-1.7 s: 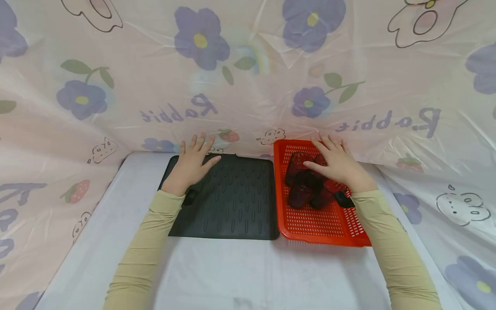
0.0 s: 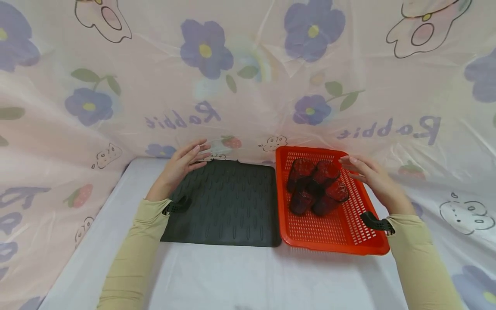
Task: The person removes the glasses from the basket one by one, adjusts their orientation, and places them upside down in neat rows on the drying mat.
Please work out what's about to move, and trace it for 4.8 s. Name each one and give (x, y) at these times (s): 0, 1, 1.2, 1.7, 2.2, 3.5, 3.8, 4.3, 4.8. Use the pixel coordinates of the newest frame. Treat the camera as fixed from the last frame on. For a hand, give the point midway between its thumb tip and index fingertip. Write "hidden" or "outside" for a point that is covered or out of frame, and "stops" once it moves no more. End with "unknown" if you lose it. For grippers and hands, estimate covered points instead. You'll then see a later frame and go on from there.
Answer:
dark translucent glass: (330, 199) (330, 199) (330, 199) (330, 199) (330, 199) (345, 195) (350, 187) (348, 175) (334, 163)
left hand: (204, 142) (202, 148) (204, 149) (205, 150) (205, 150) (209, 157) (210, 157) (210, 157) (214, 159)
right hand: (349, 159) (355, 177) (353, 180) (344, 187) (337, 192) (354, 187) (358, 179) (357, 166) (346, 153)

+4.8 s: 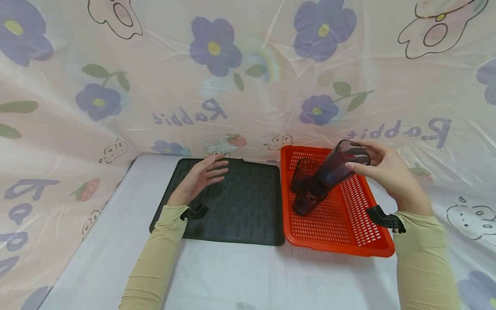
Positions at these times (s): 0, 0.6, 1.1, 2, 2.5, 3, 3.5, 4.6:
dark translucent glass: (342, 164) (312, 159) (296, 160) (269, 164) (265, 165) (262, 166) (257, 168) (244, 178)
left hand: (220, 157) (231, 161) (240, 163) (254, 169) (256, 172) (253, 172) (245, 169) (229, 170)
right hand: (353, 153) (324, 148) (308, 148) (283, 152) (279, 153) (278, 155) (276, 165) (286, 164)

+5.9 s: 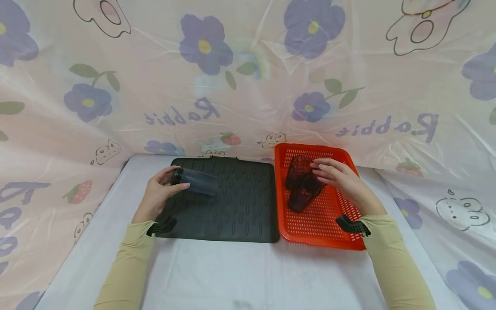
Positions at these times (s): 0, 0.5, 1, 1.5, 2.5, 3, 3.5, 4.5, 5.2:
dark translucent glass: (195, 182) (180, 179) (173, 179) stops
left hand: (185, 176) (169, 171) (164, 172) (164, 172) (166, 171) stops
right hand: (320, 163) (322, 168) (324, 171) (321, 173) (316, 176) (312, 180) (310, 187) stops

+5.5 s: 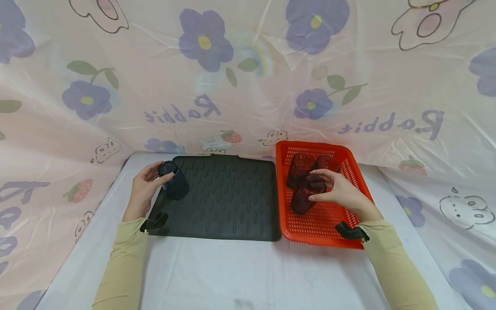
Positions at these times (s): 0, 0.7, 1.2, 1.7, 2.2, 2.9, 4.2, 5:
dark translucent glass: (307, 194) (307, 186) (304, 174) (291, 165) (280, 162) (264, 168) (254, 168) (250, 165)
left hand: (167, 167) (166, 167) (166, 166) (166, 166) (166, 166) (166, 166) (170, 162) (207, 161)
right hand: (313, 186) (315, 177) (313, 166) (302, 154) (291, 152) (276, 157) (268, 157) (267, 153)

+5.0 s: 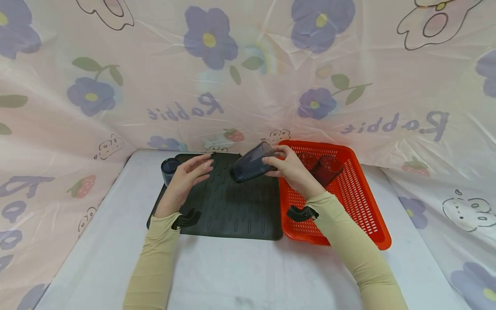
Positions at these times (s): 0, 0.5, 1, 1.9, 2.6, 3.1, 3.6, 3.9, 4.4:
dark translucent glass: (253, 164) (252, 163) (252, 164) (250, 165) (243, 166) (240, 167) (235, 170) (229, 171) (219, 174)
left hand: (210, 159) (226, 164) (237, 171) (242, 170) (232, 165) (229, 163) (221, 161) (216, 162) (207, 165)
right hand: (270, 152) (271, 152) (271, 152) (268, 155) (265, 166) (263, 169) (265, 168) (273, 163) (295, 156)

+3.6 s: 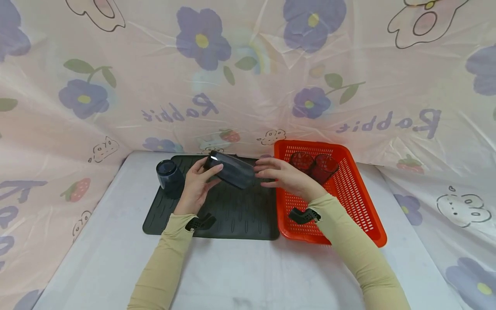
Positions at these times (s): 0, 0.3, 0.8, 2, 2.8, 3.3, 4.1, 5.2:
dark translucent glass: (231, 171) (225, 171) (215, 175) (203, 177) (200, 178) stops
left hand: (217, 161) (211, 163) (203, 166) (195, 167) stops
right hand: (260, 168) (269, 163) (290, 156) (327, 153) (341, 149) (342, 148) (338, 150) (333, 155)

